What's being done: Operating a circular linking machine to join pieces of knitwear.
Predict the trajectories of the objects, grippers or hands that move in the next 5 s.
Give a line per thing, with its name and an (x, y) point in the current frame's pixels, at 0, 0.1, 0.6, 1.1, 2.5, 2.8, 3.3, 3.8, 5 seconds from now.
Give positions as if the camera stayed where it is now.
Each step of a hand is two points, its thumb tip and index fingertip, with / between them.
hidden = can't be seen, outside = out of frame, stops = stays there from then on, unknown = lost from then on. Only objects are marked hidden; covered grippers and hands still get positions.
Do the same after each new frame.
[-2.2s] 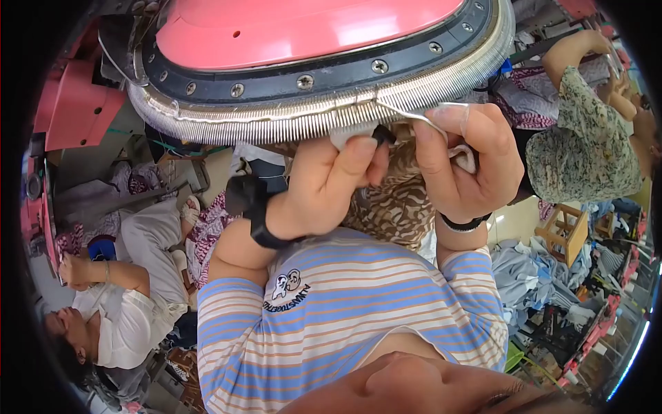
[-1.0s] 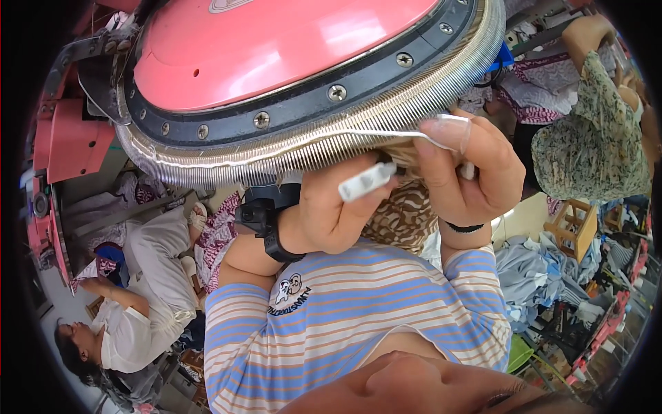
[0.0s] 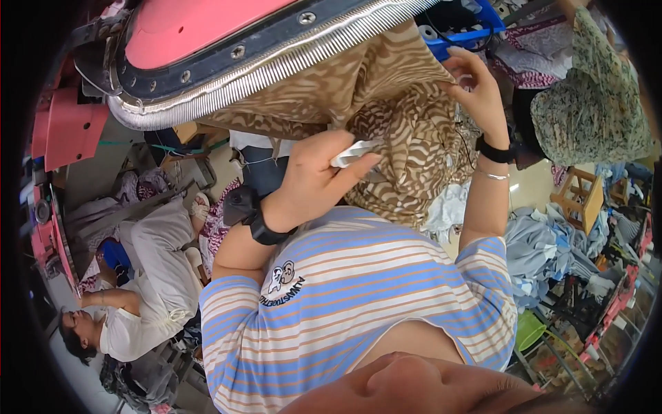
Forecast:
brown and white patterned knit fabric: (383, 119) (370, 116) (367, 121) (383, 170) (346, 120) (328, 109) (312, 156) (311, 122) (173, 164)
white-handled three-pronged tool: (352, 154) (332, 160) (361, 198) (254, 212) (253, 195) (309, 160) (274, 164) (244, 168) (128, 198)
left hand: (373, 159)/(348, 163) (351, 175)/(331, 174) (364, 214)/(365, 189) (294, 211)/(292, 200) (275, 197)/(265, 188) (307, 171)/(302, 153) (175, 189)/(170, 186) (248, 172)/(239, 166) (155, 173)/(144, 163)
right hand: (445, 82)/(451, 51) (480, 113)/(485, 86) (425, 234)/(426, 212) (481, 246)/(484, 220) (418, 196)/(420, 176) (429, 171)/(423, 165) (561, 181)/(552, 173) (383, 196)/(370, 181) (230, 175)/(189, 161)

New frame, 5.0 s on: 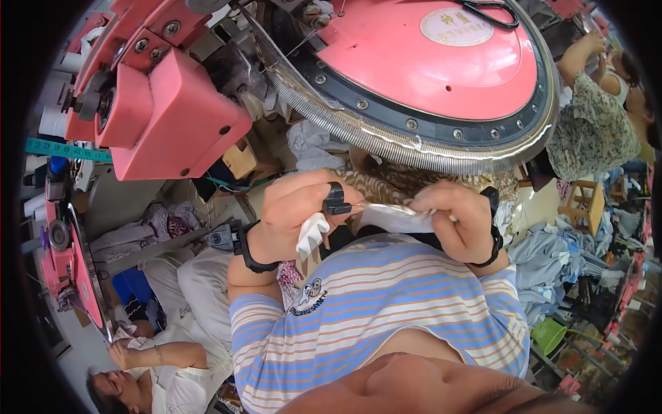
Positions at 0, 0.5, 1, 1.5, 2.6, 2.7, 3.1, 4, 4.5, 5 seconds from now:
brown and white patterned knit fabric: (388, 202) (377, 177) (375, 173) (363, 169) (358, 172) (354, 170) (356, 168) (371, 167) (387, 171) (400, 173)
white-handled three-pronged tool: (311, 234) (327, 238) (333, 219) (319, 215) (310, 210) (321, 209) (342, 201) (354, 210) (369, 212) (373, 228)
left hand: (356, 208)/(353, 198) (335, 172)/(329, 164) (332, 156)/(334, 151) (327, 156)/(326, 141) (329, 148)/(330, 140) (327, 150)/(333, 140) (325, 142)/(341, 131) (334, 152)/(353, 146) (348, 152)/(368, 147) (354, 167)/(375, 157)
right hand: (436, 212)/(417, 201) (401, 191)/(402, 185) (394, 184)/(386, 170) (388, 177)/(376, 165) (380, 207)/(370, 179) (375, 193)/(365, 174) (378, 181)/(380, 158) (390, 183)/(402, 169) (402, 187)/(414, 179) (419, 184)/(427, 175)

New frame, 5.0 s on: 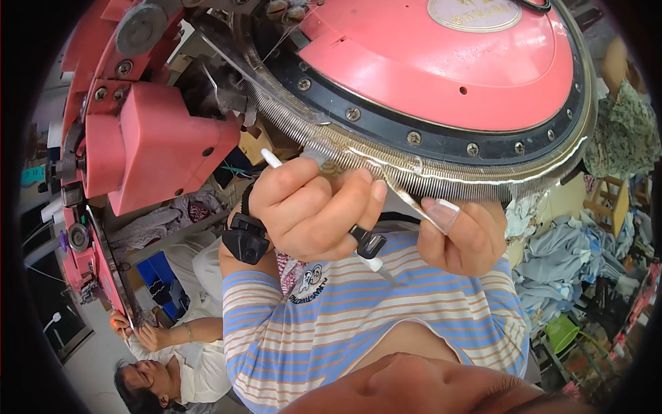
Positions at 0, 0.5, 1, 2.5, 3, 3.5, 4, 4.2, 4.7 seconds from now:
brown and white patterned knit fabric: (403, 197) (424, 206) (405, 207) (412, 201) (414, 203) (398, 199) (394, 196) (404, 201) (401, 198)
white-handled three-pronged tool: (367, 259) (377, 248) (362, 246) (363, 259) (368, 263) (370, 268) (370, 260) (375, 262) (377, 264)
left hand: (351, 183)/(373, 176) (361, 175)/(384, 176) (355, 172)/(381, 166) (377, 187)/(393, 187) (386, 189)/(400, 193) (376, 192)/(389, 185) (373, 188)/(385, 186) (375, 190)/(389, 186) (375, 183)/(380, 185)
right hand: (426, 209)/(434, 203) (467, 191)/(472, 185) (445, 218)/(439, 218) (418, 198)/(435, 200) (421, 196)/(445, 203) (419, 201)/(423, 201) (410, 193)/(427, 206) (418, 194)/(428, 205) (416, 195)/(427, 207)

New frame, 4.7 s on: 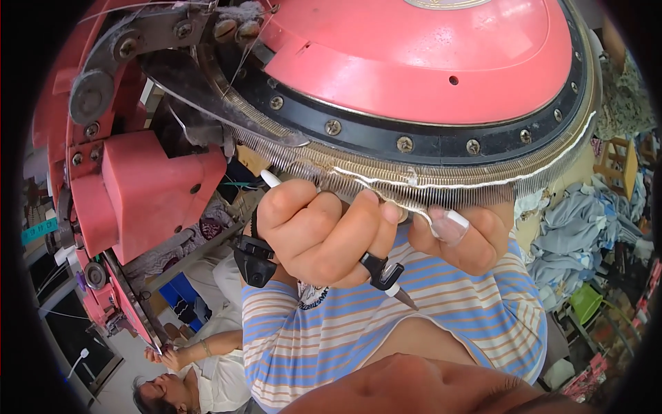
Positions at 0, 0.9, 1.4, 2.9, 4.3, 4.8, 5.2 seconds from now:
brown and white patterned knit fabric: (409, 211) (414, 204) (445, 210) (435, 206) (384, 216) (395, 218) (426, 214)
white-handled three-pronged tool: (390, 288) (394, 264) (392, 272) (413, 283) (369, 272) (393, 269) (425, 274)
left hand: (378, 199)/(384, 202) (365, 193)/(382, 184) (370, 192)/(379, 200) (391, 208)/(407, 199) (341, 190)/(354, 187) (364, 202)/(376, 195) (396, 207)/(409, 196)
right hand: (424, 205)/(438, 217) (426, 200)/(443, 205) (510, 193)/(514, 178) (436, 216)/(431, 189) (399, 229)/(382, 197) (395, 208)/(386, 188) (437, 230)/(426, 186)

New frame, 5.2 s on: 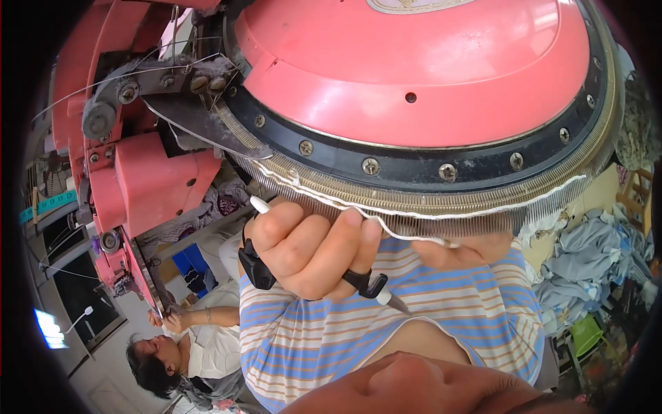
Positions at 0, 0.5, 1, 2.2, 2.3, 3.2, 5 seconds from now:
brown and white patterned knit fabric: (398, 235) (437, 229) (423, 232) (363, 233) (363, 228) (334, 231) (380, 233)
white-handled three-pronged tool: (381, 295) (384, 295) (380, 303) (326, 292) (323, 289) (285, 284) (367, 286)
left hand: (369, 223)/(377, 216) (364, 209)/(375, 215) (373, 218)/(385, 227) (325, 206)/(328, 212) (322, 207)/(326, 213) (303, 204)/(299, 213) (349, 220)/(355, 216)
right hand: (414, 251)/(403, 207) (478, 235)/(485, 200) (415, 231)/(419, 213) (385, 241)/(361, 225) (388, 244)/(364, 226) (356, 240)/(337, 224) (385, 245)/(355, 217)

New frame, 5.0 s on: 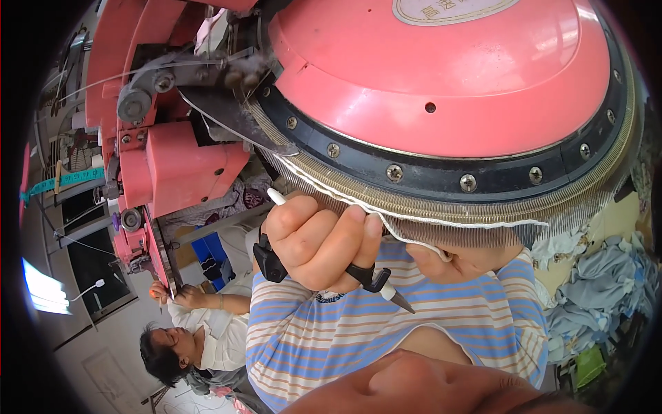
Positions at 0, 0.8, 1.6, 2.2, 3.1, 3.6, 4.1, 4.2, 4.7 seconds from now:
brown and white patterned knit fabric: (403, 238) (413, 242) (400, 235) (410, 240) (472, 226) (499, 223) (467, 280) (462, 279) (419, 264)
white-handled three-pronged tool: (385, 290) (382, 302) (382, 302) (381, 299) (444, 308) (459, 298) (461, 249) (468, 270) (465, 254)
left hand: (374, 223)/(381, 219) (378, 231)/(390, 225) (371, 225)/(376, 220) (375, 224)/(389, 218) (427, 219)/(415, 238) (431, 219)/(428, 233) (447, 237)/(458, 226) (444, 281)/(441, 275) (448, 221)/(487, 229)
right hand: (407, 251)/(381, 221) (414, 261)/(388, 228) (400, 252)/(386, 220) (415, 242)/(428, 236) (514, 168)/(523, 166) (539, 173)/(540, 161) (564, 253)/(561, 242) (523, 256)/(533, 229) (461, 247)/(491, 226)

